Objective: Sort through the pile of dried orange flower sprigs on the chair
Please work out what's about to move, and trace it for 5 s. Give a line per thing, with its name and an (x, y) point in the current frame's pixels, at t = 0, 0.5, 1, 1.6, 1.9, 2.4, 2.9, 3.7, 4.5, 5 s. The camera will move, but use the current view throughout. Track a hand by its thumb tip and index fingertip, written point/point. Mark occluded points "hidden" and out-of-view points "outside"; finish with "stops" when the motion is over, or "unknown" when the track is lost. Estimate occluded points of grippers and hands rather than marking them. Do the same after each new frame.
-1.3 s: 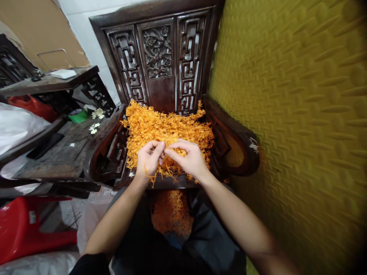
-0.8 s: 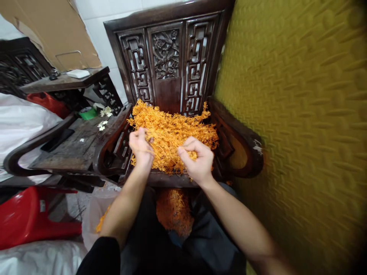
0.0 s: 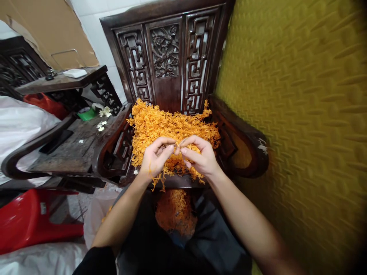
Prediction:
orange flower sprig: (166, 162) (141, 155) (163, 166) (170, 163) (166, 163) (138, 147) (168, 149) (157, 153) (171, 166) (191, 218)
left hand: (173, 148)/(175, 143) (150, 131)/(148, 139) (166, 156)/(164, 159) (174, 149)/(174, 150) (176, 146)/(170, 143) (153, 133)/(155, 135) (165, 143)/(165, 142) (154, 139)/(157, 140) (172, 161)/(174, 162) (182, 221)/(185, 206)
right hand: (181, 150)/(182, 148) (177, 161)/(179, 160) (177, 142)/(176, 148) (180, 142)/(179, 143) (176, 146)/(174, 148) (176, 158)/(172, 158) (183, 145)/(181, 137) (188, 137)/(190, 145) (185, 140)/(186, 143) (204, 135)/(200, 129)

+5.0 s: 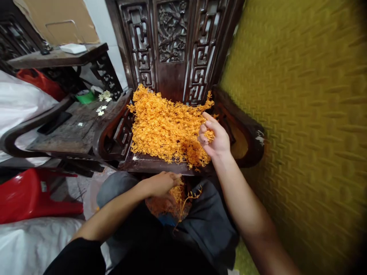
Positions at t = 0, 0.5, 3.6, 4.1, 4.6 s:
long orange flower sprig: hidden hidden (186, 128) (189, 82) hidden
left hand: (176, 201)/(180, 189) (187, 144)/(180, 124) (179, 144)/(177, 127) (170, 134)/(173, 126) (177, 137)/(178, 129)
right hand: (205, 122)/(202, 116) (173, 131)/(162, 131) (191, 111)/(196, 111) (218, 37)/(221, 40) unknown

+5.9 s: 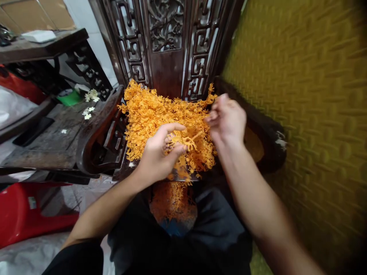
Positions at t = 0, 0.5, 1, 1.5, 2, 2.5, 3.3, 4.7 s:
long orange flower sprig: (185, 142) (178, 134) (162, 130) (169, 146) (172, 147) (162, 142) (166, 142) (174, 145)
left hand: (182, 145)/(182, 130) (171, 128)/(169, 119) (144, 115)/(137, 108) (167, 128)/(165, 124) (162, 124)/(155, 120) (167, 130)/(159, 124) (164, 120)/(156, 116) (181, 127)/(173, 125)
right hand: (216, 95)/(214, 107) (192, 120)/(186, 120) (185, 119)/(194, 128) (168, 126)/(169, 129) (215, 103)/(216, 108) (161, 131)/(168, 136) (175, 126)/(180, 130) (228, 97)/(225, 109)

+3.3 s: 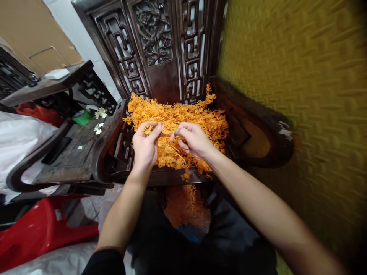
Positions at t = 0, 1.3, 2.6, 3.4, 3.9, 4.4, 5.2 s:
long orange flower sprig: (167, 147) (175, 148) (177, 157) (170, 150) (162, 160) (165, 155) (158, 160)
left hand: (163, 126)/(155, 124) (178, 131)/(171, 130) (177, 144)/(173, 144) (170, 136)/(172, 128) (165, 140)/(161, 140) (143, 124)/(145, 140) (140, 129)/(132, 144)
right hand: (174, 131)/(179, 133) (221, 96)/(221, 108) (217, 94)/(213, 109) (171, 136)/(168, 135) unknown

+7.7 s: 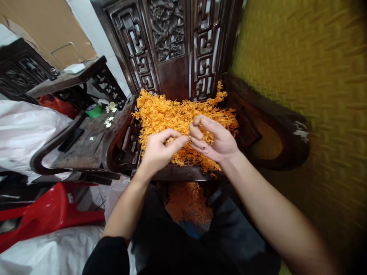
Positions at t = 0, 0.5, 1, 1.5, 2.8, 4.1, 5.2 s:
long orange flower sprig: (179, 148) (179, 149) (166, 143) (176, 148) (170, 144) (179, 152) (189, 145)
left hand: (186, 138)/(179, 140) (178, 131)/(175, 136) (159, 118)/(154, 126) (174, 148)/(176, 145) (173, 134)/(171, 133) (177, 132)/(174, 132) (186, 126)/(180, 128)
right hand: (201, 120)/(197, 124) (191, 124)/(193, 134) (179, 133)/(181, 123) (185, 128)/(186, 132) (175, 137)/(172, 132) (184, 126)/(186, 138) (181, 132)/(183, 128)

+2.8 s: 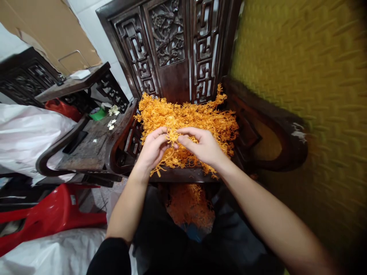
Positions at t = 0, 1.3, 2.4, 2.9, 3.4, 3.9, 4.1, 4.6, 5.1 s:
long orange flower sprig: (171, 145) (180, 153) (189, 146) (147, 133) (173, 156) (173, 163) (162, 164) (178, 164) (145, 140)
left hand: (174, 136)/(172, 134) (178, 134)/(175, 134) (186, 128)/(181, 130) (156, 119)/(155, 121) (184, 132)/(184, 131) (179, 130)/(183, 136) (179, 131)/(183, 137) (197, 139)/(195, 151) (150, 106)/(159, 116)
right hand: (176, 138)/(174, 134) (184, 128)/(187, 139) (182, 134)/(184, 130) (197, 129)/(199, 137) (193, 125)/(193, 115) (215, 110)/(215, 118) (226, 107)/(231, 111) (219, 108)/(217, 116) (184, 139)/(179, 132)

